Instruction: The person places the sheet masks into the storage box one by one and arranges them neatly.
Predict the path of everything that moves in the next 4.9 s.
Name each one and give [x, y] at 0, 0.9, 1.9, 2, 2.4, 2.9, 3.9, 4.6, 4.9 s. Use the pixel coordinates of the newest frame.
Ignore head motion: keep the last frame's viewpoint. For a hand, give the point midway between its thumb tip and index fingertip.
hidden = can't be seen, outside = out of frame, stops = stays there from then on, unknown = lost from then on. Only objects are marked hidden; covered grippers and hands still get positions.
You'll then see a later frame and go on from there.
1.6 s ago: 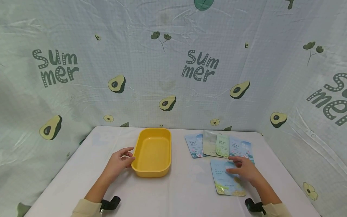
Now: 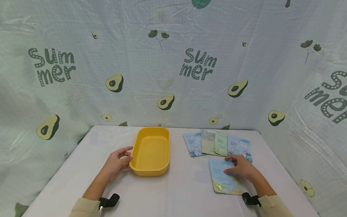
light blue sheet mask with yellow-green flowers: [226, 176] [225, 176] [224, 177] [223, 177] [222, 177] [219, 177] [209, 173] [201, 169] [195, 166]
right hand: [222, 166] [222, 166] [222, 166] [222, 167] [221, 166] [219, 165] [209, 160] [202, 155] [196, 152]

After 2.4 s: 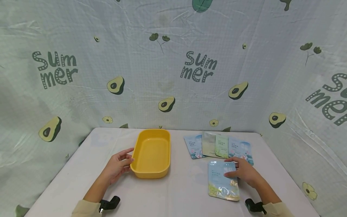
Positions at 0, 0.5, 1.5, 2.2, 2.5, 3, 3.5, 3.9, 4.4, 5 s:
light blue sheet mask with yellow-green flowers: [223, 180] [220, 179] [209, 175] [202, 171] [196, 168] [186, 163] [176, 159] [170, 157] [162, 155] [157, 153]
right hand: [222, 168] [219, 167] [210, 162] [203, 157] [197, 154] [188, 150] [179, 147] [173, 144] [165, 143] [160, 140]

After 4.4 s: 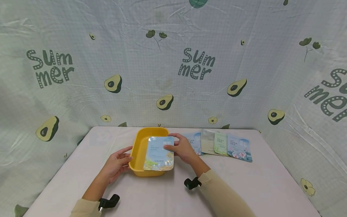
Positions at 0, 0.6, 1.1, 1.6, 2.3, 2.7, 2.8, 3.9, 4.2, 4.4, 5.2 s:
light blue sheet mask with yellow-green flowers: [160, 153] [155, 151] [151, 152] [151, 154] [151, 154] [151, 154] [151, 155] [151, 158] stops
right hand: [163, 141] [158, 138] [154, 139] [153, 141] [155, 142] [157, 142] [158, 142] [176, 143] [184, 145] [187, 145] [206, 147]

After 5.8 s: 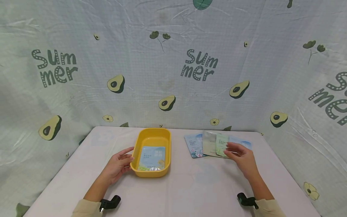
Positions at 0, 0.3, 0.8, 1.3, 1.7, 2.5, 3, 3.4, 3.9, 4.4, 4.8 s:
right hand: [223, 148] [230, 146] [238, 144] [243, 142] [241, 141] [244, 141] [244, 143] stops

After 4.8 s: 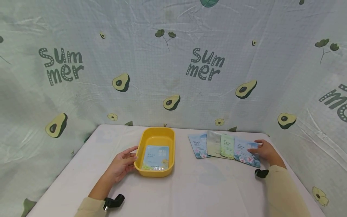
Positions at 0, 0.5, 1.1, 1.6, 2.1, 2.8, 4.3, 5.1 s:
blue sheet mask with pink lotus flowers: [247, 153] [246, 153] [245, 155] [247, 155] [247, 155] [241, 157] [214, 163] [202, 161]
right hand: [251, 146] [251, 147] [251, 149] [252, 149] [252, 148] [246, 150] [218, 151] [205, 149]

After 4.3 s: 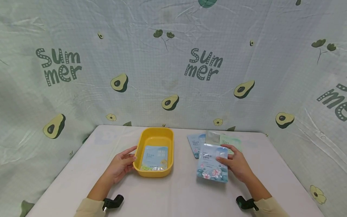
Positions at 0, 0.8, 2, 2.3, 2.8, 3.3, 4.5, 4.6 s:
blue sheet mask with pink lotus flowers: [213, 163] [200, 161] [179, 158] [175, 156] [167, 153] [160, 153] [159, 155] [158, 155]
right hand: [216, 151] [203, 149] [181, 145] [178, 144] [171, 141] [165, 140] [163, 142] [162, 143]

